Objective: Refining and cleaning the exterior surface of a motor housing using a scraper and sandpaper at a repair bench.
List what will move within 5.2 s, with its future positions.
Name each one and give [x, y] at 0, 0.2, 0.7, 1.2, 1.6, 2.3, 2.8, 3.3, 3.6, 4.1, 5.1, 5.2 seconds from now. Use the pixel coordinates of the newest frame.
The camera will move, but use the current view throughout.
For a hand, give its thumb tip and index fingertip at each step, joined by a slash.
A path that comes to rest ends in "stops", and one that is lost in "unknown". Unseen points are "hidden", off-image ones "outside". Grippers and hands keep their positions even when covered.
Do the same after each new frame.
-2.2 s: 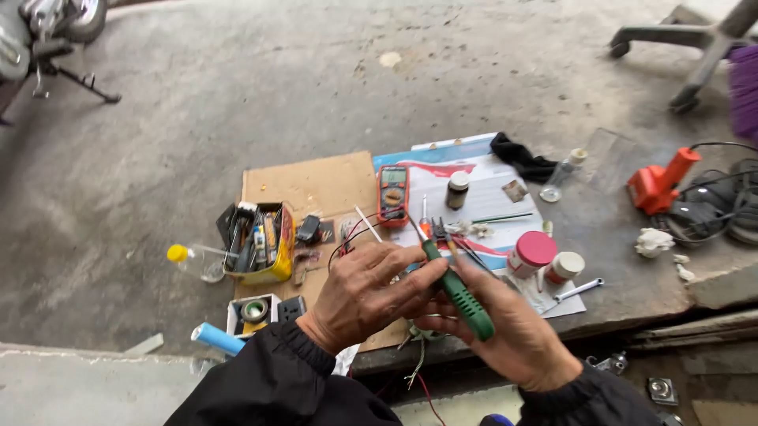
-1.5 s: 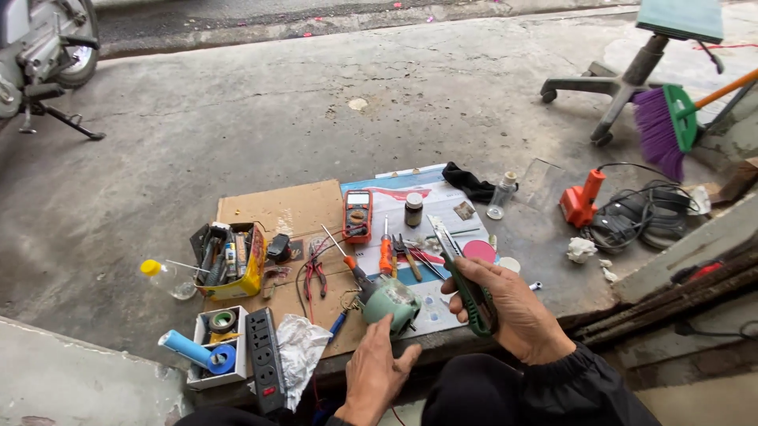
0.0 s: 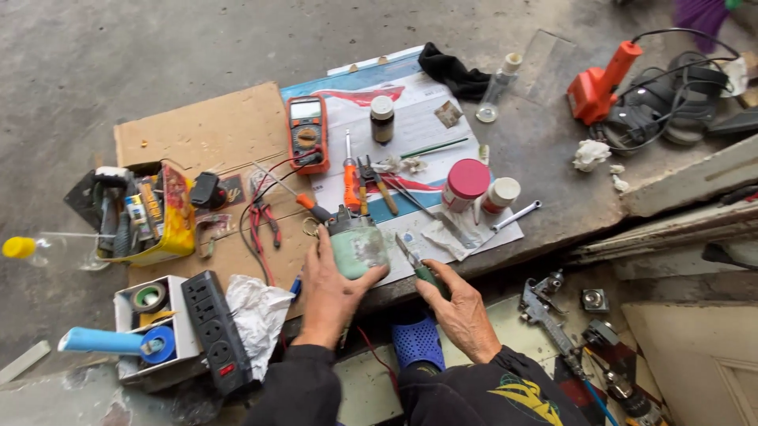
green utility knife: [420, 269] [425, 279] [404, 269] [386, 254] [386, 253] [377, 258] [384, 248] [387, 245] [377, 262] [381, 257] [382, 245] [381, 254]
pale green motor housing: [358, 246] [349, 246] stops
left hand: [383, 267]/[319, 224] [360, 269]/[314, 221] [367, 268]/[314, 231] [364, 269]/[313, 232] [364, 268]/[315, 233] [359, 268]/[321, 226] [362, 271]/[322, 228] stops
right hand: [419, 285]/[423, 262] [422, 289]/[422, 272] [397, 269]/[398, 256] [380, 259]/[385, 247] [379, 258]/[385, 246] [375, 265]/[381, 253] [380, 253]/[387, 245] [381, 250]/[389, 238] [370, 268]/[378, 255] [376, 265]/[382, 253] [374, 252]/[387, 239] [372, 260]/[383, 249]

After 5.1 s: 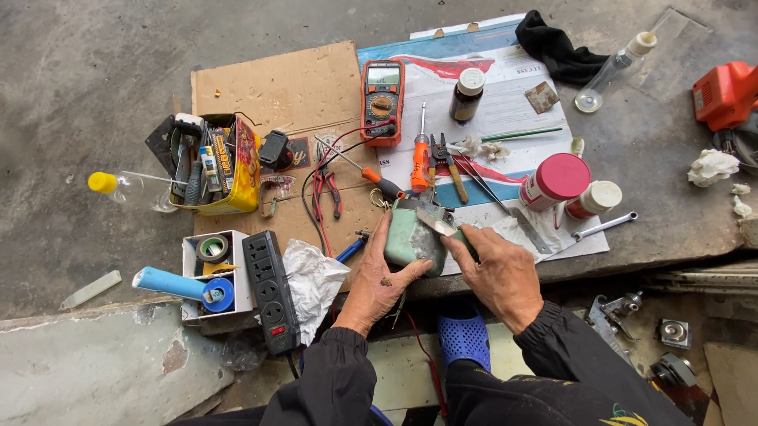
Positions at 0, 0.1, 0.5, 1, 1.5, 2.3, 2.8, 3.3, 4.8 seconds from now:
green utility knife: [456, 237] [453, 245] [476, 251] [456, 254] [457, 257] [451, 258] [460, 248] stops
left hand: [434, 265]/[391, 211] [434, 267]/[391, 212] [449, 263]/[385, 228] [448, 269]/[395, 240] [450, 274]/[392, 235] [450, 273]/[393, 233] [450, 277]/[392, 236] stops
right hand: [448, 243]/[461, 230] [443, 251]/[454, 240] [472, 259]/[482, 249] [452, 263]/[458, 239] [453, 265]/[459, 239] [448, 270]/[452, 240] [455, 256]/[461, 234] [451, 264]/[454, 238] [457, 263]/[463, 237]

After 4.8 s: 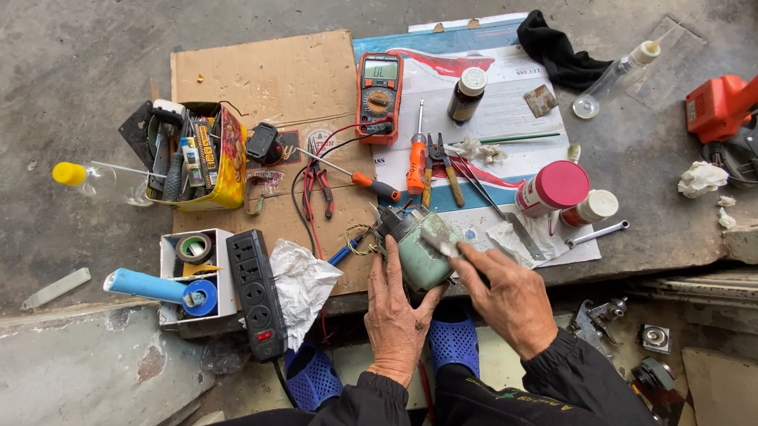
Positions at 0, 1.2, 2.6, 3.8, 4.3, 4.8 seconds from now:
green utility knife: [459, 257] [468, 286] [451, 265] [464, 272] stops
pale green motor housing: [420, 248] [419, 247] [422, 241] [435, 248] stops
left hand: [442, 285]/[387, 242] [398, 294]/[383, 233] [431, 288]/[395, 211] [437, 263]/[394, 223] [441, 251]/[419, 213] [440, 252]/[405, 224]
right hand: [456, 269]/[462, 241] [465, 299]/[470, 271] [443, 274]/[453, 259] [457, 277]/[468, 252] [464, 274]/[467, 243] [471, 288]/[457, 260]

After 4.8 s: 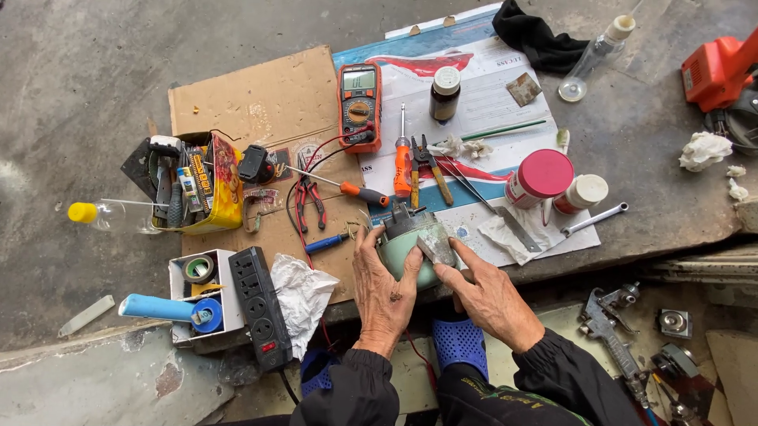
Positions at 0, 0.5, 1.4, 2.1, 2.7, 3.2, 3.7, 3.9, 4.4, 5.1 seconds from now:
green utility knife: [452, 269] [448, 269] [441, 269] [439, 262] [435, 261] [467, 263] [472, 295] [468, 295] [475, 289] [518, 299]
left hand: [416, 253]/[383, 229] [412, 248]/[389, 217] [415, 250]/[385, 215] [421, 249]/[379, 213] [416, 248]/[373, 212] [401, 273]/[363, 251] [431, 272]/[445, 251] [430, 273]/[438, 253] [459, 261]/[459, 275] [514, 266]/[519, 275]
right hand: [457, 286]/[439, 259] [433, 271]/[449, 237] [427, 266]/[443, 228] [422, 263]/[435, 236] [418, 265]/[431, 235] [462, 276]/[478, 254] [462, 315]/[467, 277] [461, 314]/[467, 278] [462, 303]/[481, 266] [530, 288]/[498, 299]

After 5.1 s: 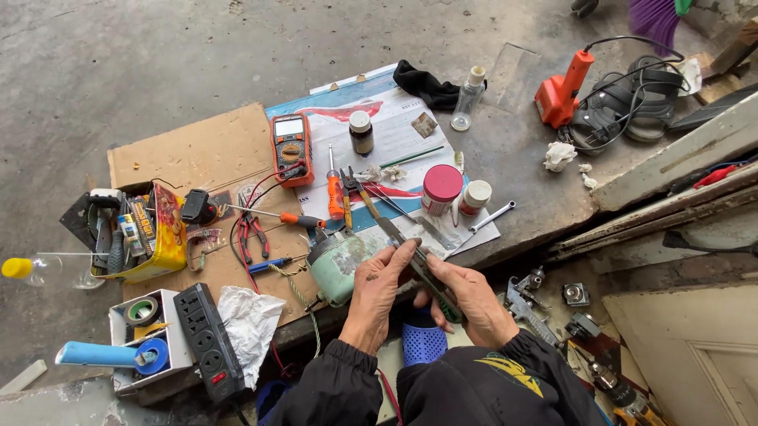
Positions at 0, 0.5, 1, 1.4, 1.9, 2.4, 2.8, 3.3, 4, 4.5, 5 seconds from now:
green utility knife: [424, 272] [407, 259] [373, 249] [407, 251] [418, 234] [459, 269] [400, 295] [348, 266] [303, 237] [314, 245] [319, 242]
metal tweezers: [392, 205] [392, 205] [392, 205] [392, 205] [392, 205] [392, 205] [392, 205] [392, 205] [392, 207] [384, 236] [370, 242]
left hand: [414, 243]/[422, 253] [383, 232]/[394, 245] [372, 235]/[402, 242] [422, 261]/[416, 271] [430, 237]/[430, 248] [468, 271]/[462, 268] [436, 297]/[434, 284] [384, 263]/[379, 258] [318, 228]/[313, 262] [335, 250]/[334, 244] [335, 247]/[333, 246]
right hand: [431, 261]/[412, 278] [445, 273]/[431, 287] [401, 294]/[386, 293] [414, 302]/[400, 304] [429, 299]/[416, 287] [475, 292]/[469, 276] [444, 300]/[434, 291] [414, 278]/[407, 277] [400, 230]/[396, 228] [395, 249]/[388, 247] [388, 253]/[397, 264]

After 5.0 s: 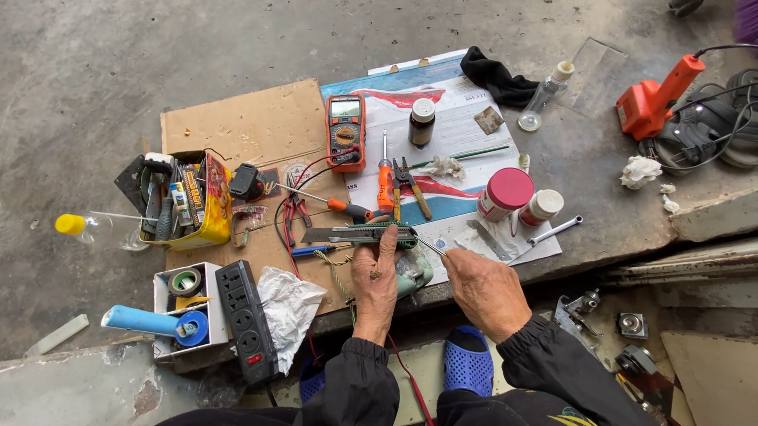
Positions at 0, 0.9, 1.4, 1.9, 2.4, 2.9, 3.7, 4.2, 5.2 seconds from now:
green utility knife: [367, 235] [364, 238] [362, 238] [364, 239] [388, 245] [412, 255] [412, 265] [408, 261] [407, 261]
metal tweezers: [429, 246] [426, 256] [430, 229] [467, 231] [439, 227] [444, 249] [444, 257] [443, 259] [461, 262]
small black knife end cap: hidden hidden hidden [454, 243] [469, 197] stops
left hand: [385, 244]/[380, 240] [379, 246]/[376, 245] [387, 247]/[382, 241] [383, 249]/[378, 246] [375, 230]/[401, 228] [407, 241]/[427, 228] [402, 244]/[422, 246] [398, 245]/[417, 245] [391, 244]/[411, 242]
right hand: [448, 260]/[454, 273] [431, 275]/[442, 285] [418, 239]/[415, 238] [462, 246]/[462, 247] [429, 234]/[429, 246] [402, 249]/[424, 278] [434, 280]/[428, 274] [430, 274]/[440, 277] [454, 281]/[452, 278]

